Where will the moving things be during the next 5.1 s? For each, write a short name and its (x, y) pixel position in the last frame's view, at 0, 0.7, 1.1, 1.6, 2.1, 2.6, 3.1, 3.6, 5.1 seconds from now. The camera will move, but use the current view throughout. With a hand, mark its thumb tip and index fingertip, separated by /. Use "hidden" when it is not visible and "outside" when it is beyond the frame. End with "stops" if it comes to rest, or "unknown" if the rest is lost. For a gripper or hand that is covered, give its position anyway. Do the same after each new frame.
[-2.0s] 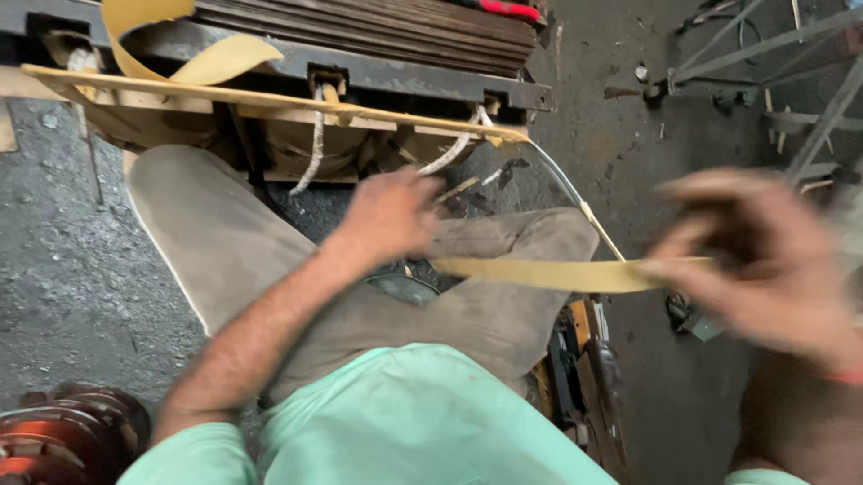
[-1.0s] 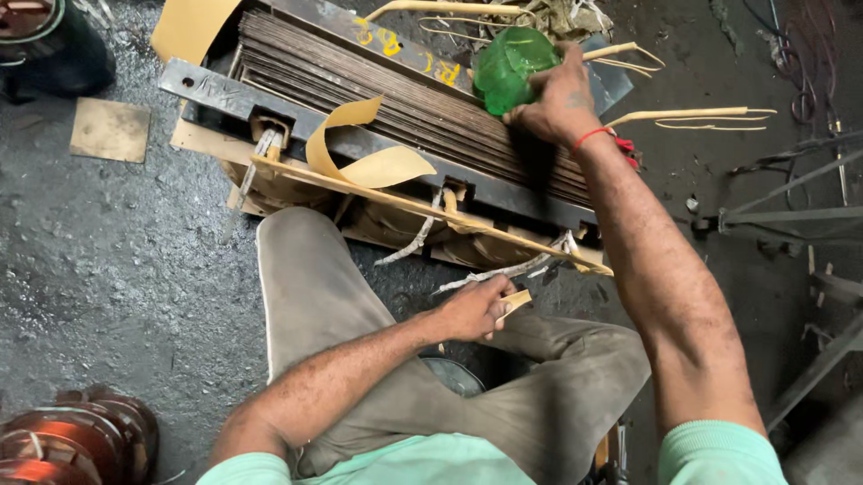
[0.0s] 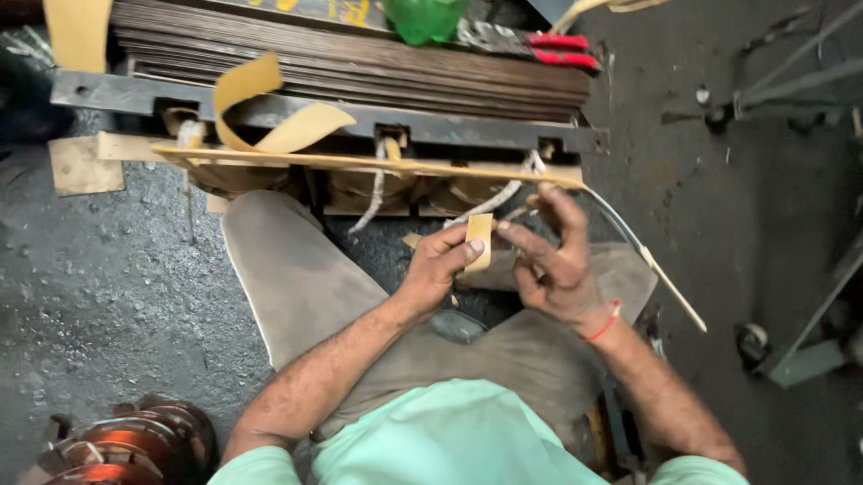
narrow tan paper strip: (477, 242) (522, 296) (529, 302) (542, 254) (551, 235) (547, 244) (543, 250) (554, 276) (555, 278)
stiff wire lead bundle: (645, 253) (645, 253) (645, 253) (645, 253) (627, 251) stops
left hand: (477, 249)/(491, 238) (518, 307)/(537, 284) (528, 302)/(545, 287) (546, 248)/(548, 214) (561, 174)/(565, 154) (549, 185)/(559, 176) (553, 185)/(561, 174) (554, 190)/(573, 182) (581, 185)/(601, 171)
right hand: (529, 248)/(507, 224) (548, 298)/(543, 284) (554, 290)/(547, 274) (538, 259)/(531, 248) (547, 204)/(544, 196) (546, 212)/(538, 199) (539, 229)/(529, 226) (569, 233)/(556, 233) (556, 288)/(534, 295)

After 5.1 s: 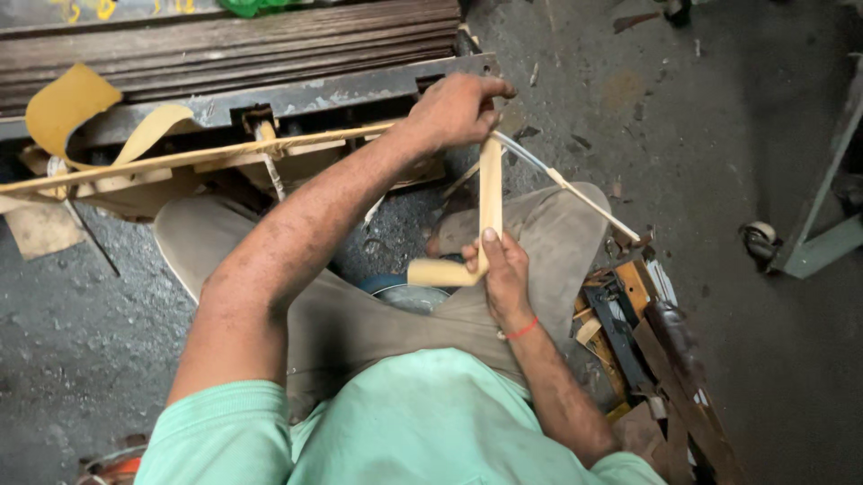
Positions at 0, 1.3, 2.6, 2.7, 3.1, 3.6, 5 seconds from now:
narrow tan paper strip: (489, 222) (499, 187) (513, 210) (529, 232) (615, 141) (509, 188) (568, 202)
left hand: (489, 119)/(508, 99) (495, 129)/(501, 105) (517, 148)/(517, 132) (503, 165)/(521, 149) (524, 148)/(514, 141) (519, 146)/(518, 126) (530, 163)/(526, 154)
right hand: (492, 232)/(475, 244) (495, 195)/(496, 198) (518, 224)/(509, 225) (544, 216)/(529, 216) (569, 216)/(576, 186) (506, 203)/(515, 205) (597, 220)/(601, 210)

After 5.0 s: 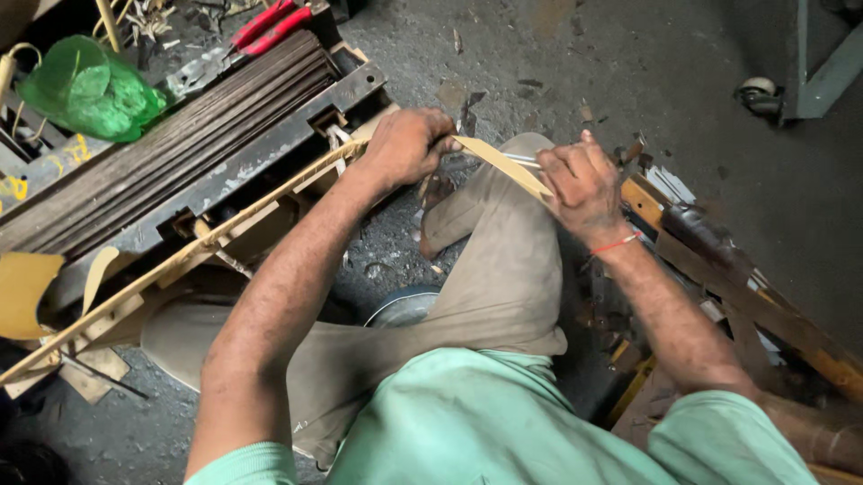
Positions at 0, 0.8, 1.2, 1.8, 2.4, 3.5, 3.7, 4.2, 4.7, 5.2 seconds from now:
narrow tan paper strip: (507, 166) (526, 154) (499, 102) (464, 186) (514, 103) (483, 185) (505, 160) (511, 144) (494, 182) (516, 143)
stiff wire lead bundle: (496, 155) (480, 155) (478, 160) (475, 157) (483, 156) (493, 161) (481, 152) (494, 166) (499, 163) (510, 162)
left hand: (455, 145)/(449, 138) (455, 138)/(443, 142) (459, 144)/(443, 151) (455, 147)/(460, 117) (458, 149)/(456, 143) (459, 184)/(475, 150) (472, 162)/(476, 148) (480, 152)/(465, 148) (480, 164)/(491, 134) (496, 152)/(494, 144)
right hand: (543, 171)/(540, 161) (550, 171)/(561, 152) (474, 190)/(508, 151) (464, 186)/(469, 187) (605, 163)/(560, 171) (494, 190)/(484, 196) (534, 167)/(519, 173) (491, 183)/(539, 139) (503, 192)/(497, 195) (527, 186)/(523, 191)

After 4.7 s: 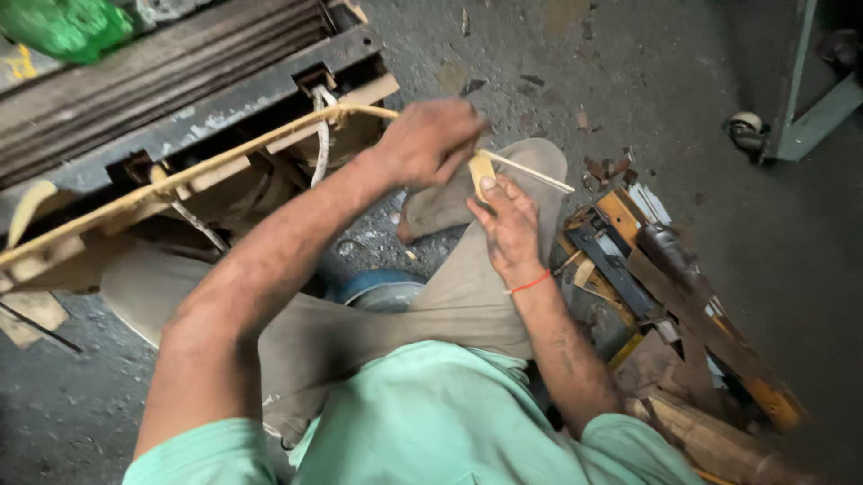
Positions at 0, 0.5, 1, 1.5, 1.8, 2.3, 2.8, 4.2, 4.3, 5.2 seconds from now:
narrow tan paper strip: (481, 174) (508, 137) hidden hidden hidden hidden hidden (462, 136) (485, 146) (490, 151)
stiff wire lead bundle: (489, 155) (502, 156) (501, 159) (496, 152) (506, 149) (450, 95) hidden (486, 145) (495, 151) (492, 152)
left hand: (470, 153)/(485, 123) (488, 143)/(487, 135) (493, 148)/(479, 145) (472, 184)/(497, 156) (495, 171)/(513, 149) (525, 151)/(533, 137) (535, 140)/(549, 120) (494, 159)/(498, 130) (491, 156)/(496, 122) (482, 154)/(494, 120)
right hand: (489, 186)/(483, 188) (515, 183)/(509, 187) (493, 170)/(513, 142) (505, 171)/(501, 165) (520, 169)/(511, 163) (364, 117)/(353, 84) (117, 41)/outside (512, 184)/(524, 146) (508, 174)/(512, 150) (505, 161)/(504, 148)

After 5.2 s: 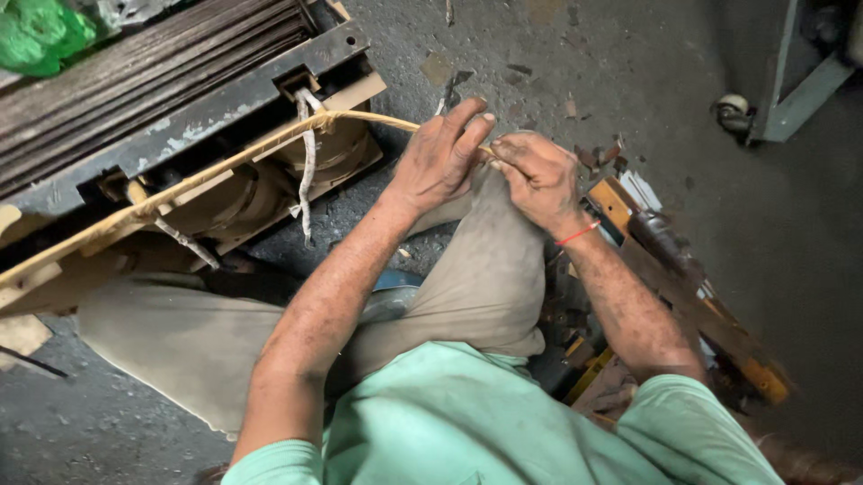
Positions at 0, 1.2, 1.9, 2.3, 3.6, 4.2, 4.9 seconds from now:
narrow tan paper strip: (487, 154) (481, 152) (403, 133) stops
stiff wire lead bundle: (485, 151) (487, 148) (490, 123) (453, 110) stops
left hand: (476, 154)/(488, 120) (446, 152)/(447, 140) (322, 225)/(302, 198) (244, 223)/(221, 215) outside outside (175, 353)/(151, 346)
right hand: (500, 160)/(499, 148) (503, 179)/(496, 147) (521, 182)/(536, 155) (458, 162)/(461, 138) (386, 179)/(392, 129) (391, 155)/(402, 102) (419, 188)/(396, 150)

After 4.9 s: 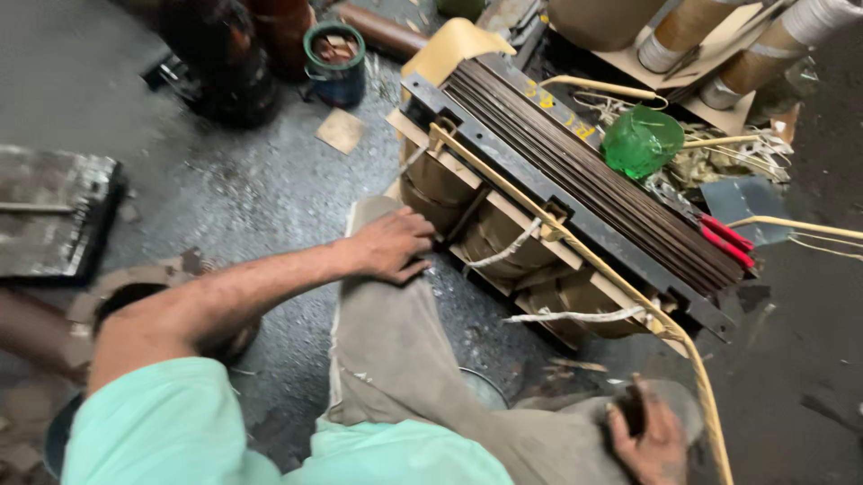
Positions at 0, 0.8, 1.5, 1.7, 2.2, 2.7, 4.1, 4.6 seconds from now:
left hand: (428, 265)/(428, 247) (370, 287)/(368, 275) (268, 297)/(246, 292) (74, 362)/(60, 359) outside outside outside outside
right hand: (607, 408)/(633, 377) (609, 435)/(618, 420) (468, 234)/(470, 186) (409, 167)/(404, 110) outside outside outside outside

